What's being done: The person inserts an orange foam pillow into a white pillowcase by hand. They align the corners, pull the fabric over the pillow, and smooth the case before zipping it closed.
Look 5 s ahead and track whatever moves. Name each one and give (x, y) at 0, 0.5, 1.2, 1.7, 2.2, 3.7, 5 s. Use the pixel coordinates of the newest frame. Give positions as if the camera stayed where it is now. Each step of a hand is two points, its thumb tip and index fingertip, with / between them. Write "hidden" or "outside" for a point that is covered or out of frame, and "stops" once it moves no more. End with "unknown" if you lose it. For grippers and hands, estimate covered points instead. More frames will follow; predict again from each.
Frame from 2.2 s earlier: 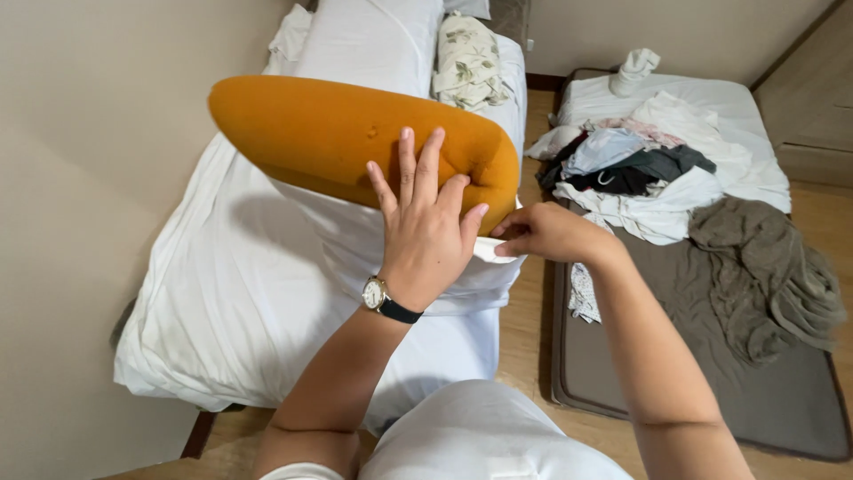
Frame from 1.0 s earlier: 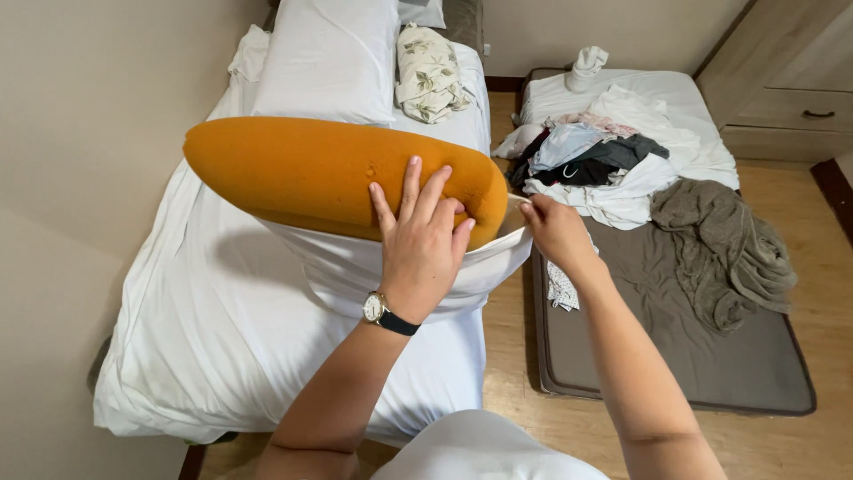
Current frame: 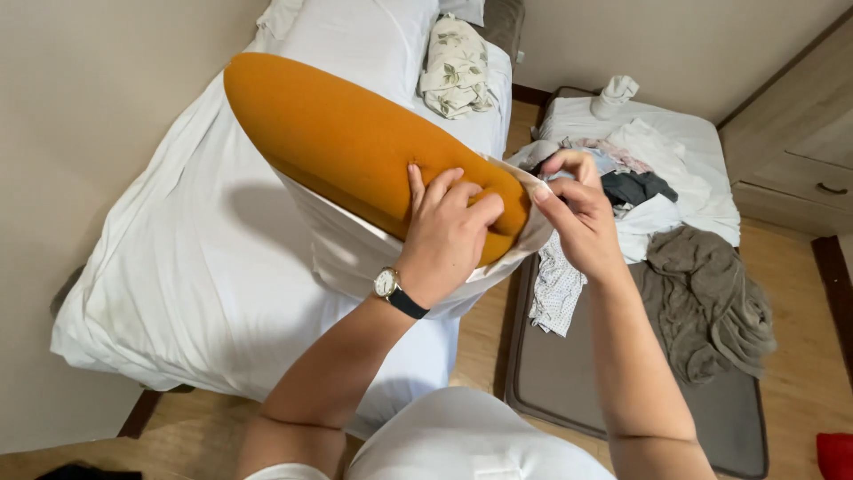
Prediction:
orange foam pillow: (367, 153) (386, 151) (386, 143) (393, 140) (376, 143) (410, 144) (386, 153)
left hand: (485, 218)/(487, 220) (495, 218)/(496, 225) (485, 212)/(487, 220) (491, 208)/(491, 220) (474, 206)/(476, 218) (488, 297)/(478, 266) (494, 252)/(485, 254)
right hand: (537, 191)/(540, 206) (543, 206)/(554, 202) (553, 233)/(562, 223) (555, 271)/(542, 258) (549, 222)/(546, 217) (546, 184)/(562, 152) (535, 213)/(512, 205)

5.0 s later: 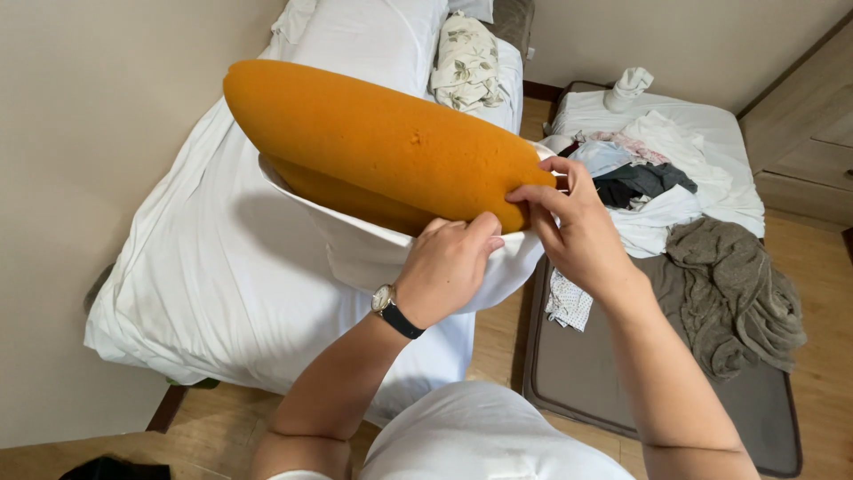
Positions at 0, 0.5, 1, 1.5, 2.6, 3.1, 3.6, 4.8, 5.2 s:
orange foam pillow: (389, 144) (388, 137) (436, 137) (434, 136) (446, 134) (449, 137) (435, 167) (445, 180) (453, 177)
white pillowcase: (389, 261) (394, 243) (452, 262) (450, 258) (434, 272) (421, 271) (360, 259) (359, 268) (370, 265)
left hand: (497, 241)/(489, 243) (522, 220)/(520, 226) (443, 202)/(452, 205) (444, 218)/(438, 216) (438, 223)/(434, 237) (418, 216)/(417, 228) (311, 211)/(334, 214) (343, 193)/(338, 198) (347, 173)/(345, 166)
right hand: (538, 202)/(515, 195) (501, 246)/(513, 240) (555, 233)/(554, 241) (557, 224)/(553, 236) (456, 209)/(445, 191) (448, 229)/(453, 213) (404, 168)/(472, 126) (361, 177)/(377, 109) (371, 170)/(398, 110)

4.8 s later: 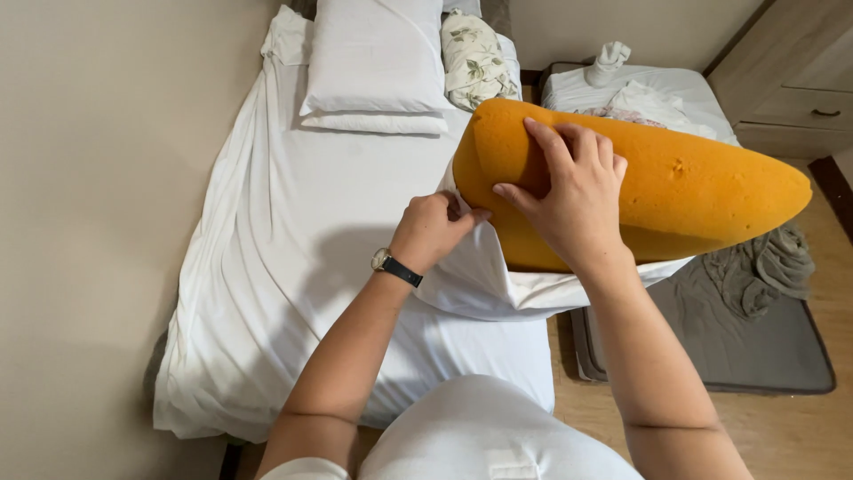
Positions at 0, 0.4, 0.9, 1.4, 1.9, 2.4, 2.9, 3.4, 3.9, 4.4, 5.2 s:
orange foam pillow: (620, 184) (623, 179) (648, 210) (631, 209) (619, 188) (612, 176) (611, 159) (602, 160) (585, 167) (582, 164) (574, 153)
white pillowcase: (500, 283) (500, 277) (498, 280) (496, 281) (494, 284) (491, 270) (511, 259) (511, 270) stops
left hand: (474, 210)/(456, 216) (465, 189)/(449, 182) (449, 162)/(460, 161) (476, 129)/(487, 126) (469, 170)/(492, 160) (464, 190)/(495, 178) (491, 205)/(489, 206) (467, 206)/(479, 213) (450, 212)/(463, 215) (448, 218)/(454, 222) (464, 206)/(460, 212)
right hand: (507, 192)/(531, 122) (518, 183)/(548, 120) (526, 218)/(514, 177) (499, 224)/(486, 204) (479, 241)/(481, 205) (510, 208)/(505, 214) (516, 194)/(517, 190) (537, 247)/(526, 234) (553, 258)/(548, 253) (572, 243)/(569, 246) (565, 224)/(566, 222)

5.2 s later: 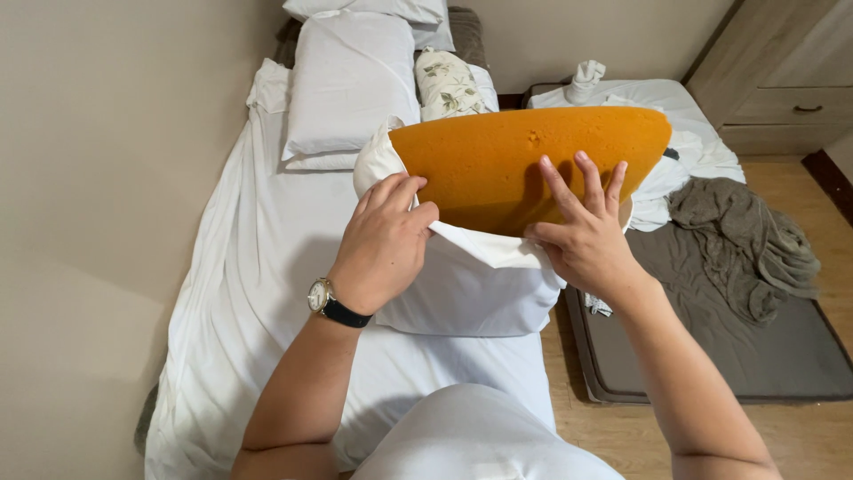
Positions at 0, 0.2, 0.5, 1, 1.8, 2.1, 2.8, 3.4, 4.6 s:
orange foam pillow: (526, 167) (523, 167) (520, 166) (519, 170) (505, 171) (500, 170) (474, 187) (469, 188) (485, 194)
white pillowcase: (473, 283) (472, 285) (474, 284) (473, 287) (483, 280) (478, 278) (468, 285) (469, 285) (500, 297)
left hand: (424, 225)/(423, 231) (422, 223)/(421, 228) (446, 206)/(438, 211) (495, 160)/(490, 140) (480, 215)/(476, 219) (466, 212)/(468, 217) (437, 220)/(439, 227) (427, 227)/(432, 232) (516, 233)/(492, 185)
right hand: (531, 236)/(531, 234) (521, 234)/(520, 229) (523, 236)/(522, 234) (523, 238)/(528, 239) (524, 223)/(522, 223) (523, 230)/(524, 227) (541, 247)/(541, 243) (541, 251)/(544, 244) (617, 227)/(615, 222)

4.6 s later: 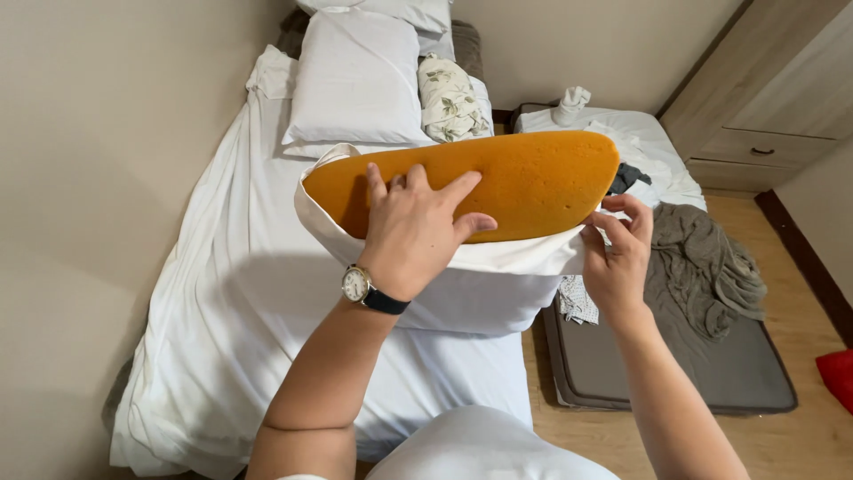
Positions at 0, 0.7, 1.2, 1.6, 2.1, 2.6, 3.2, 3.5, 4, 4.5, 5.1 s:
orange foam pillow: (467, 184) (443, 213) (410, 212) (390, 216) (396, 211) (387, 202) (417, 170) (440, 171) (423, 138) (425, 116) (408, 126)
white pillowcase: (473, 287) (530, 288) (492, 299) (488, 297) (471, 304) (462, 296) (461, 279) (466, 279) (443, 250) (425, 252) (404, 264)
left hand: (493, 219)/(473, 173) (573, 314)/(535, 227) (471, 247)/(492, 244) (464, 234)/(491, 244) (452, 229)/(469, 245) (449, 225)/(473, 229) (464, 230)/(460, 209) (468, 232)/(455, 226) (459, 150)/(449, 156) (403, 122)/(415, 132) (412, 136)/(418, 150)
right hand: (587, 227)/(585, 221) (606, 226)/(593, 231) (550, 229)/(542, 241) (533, 214)/(528, 211) (508, 261)/(516, 223) (489, 250)/(497, 257) (536, 223)/(534, 216) (560, 233)/(559, 230) (539, 186)/(548, 195) (504, 185)/(524, 214) (508, 203)/(496, 205)

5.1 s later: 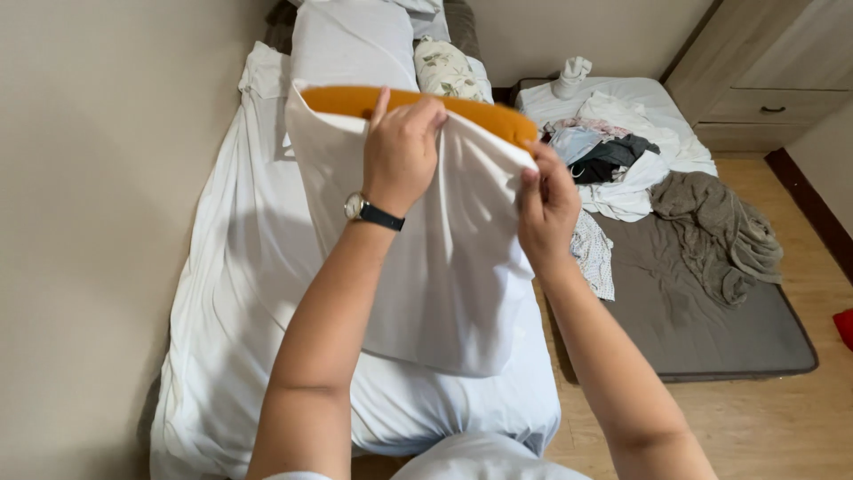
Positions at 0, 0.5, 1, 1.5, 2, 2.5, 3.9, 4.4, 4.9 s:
orange foam pillow: (426, 107) (403, 151) (404, 177) (404, 183) (409, 174) (427, 180) (431, 178) (423, 182) (419, 180)
white pillowcase: (433, 240) (440, 290) (459, 318) (455, 307) (448, 305) (451, 308) (454, 310) (442, 316) (448, 315)
left hand: (431, 117)/(437, 129) (480, 194)/(469, 205) (492, 236)/(481, 234) (488, 220)/(476, 224) (496, 226)/(479, 236) (480, 234)/(451, 258) (456, 233)/(461, 247) (454, 242)/(447, 262) (475, 237)/(435, 269)
right hand: (529, 170)/(516, 176) (521, 194)/(519, 195) (512, 223)/(513, 229) (510, 278)/(509, 244) (524, 269)/(525, 264) (553, 264)/(544, 250) (538, 262)/(524, 254) (544, 263)/(525, 251) (534, 264)/(516, 251)

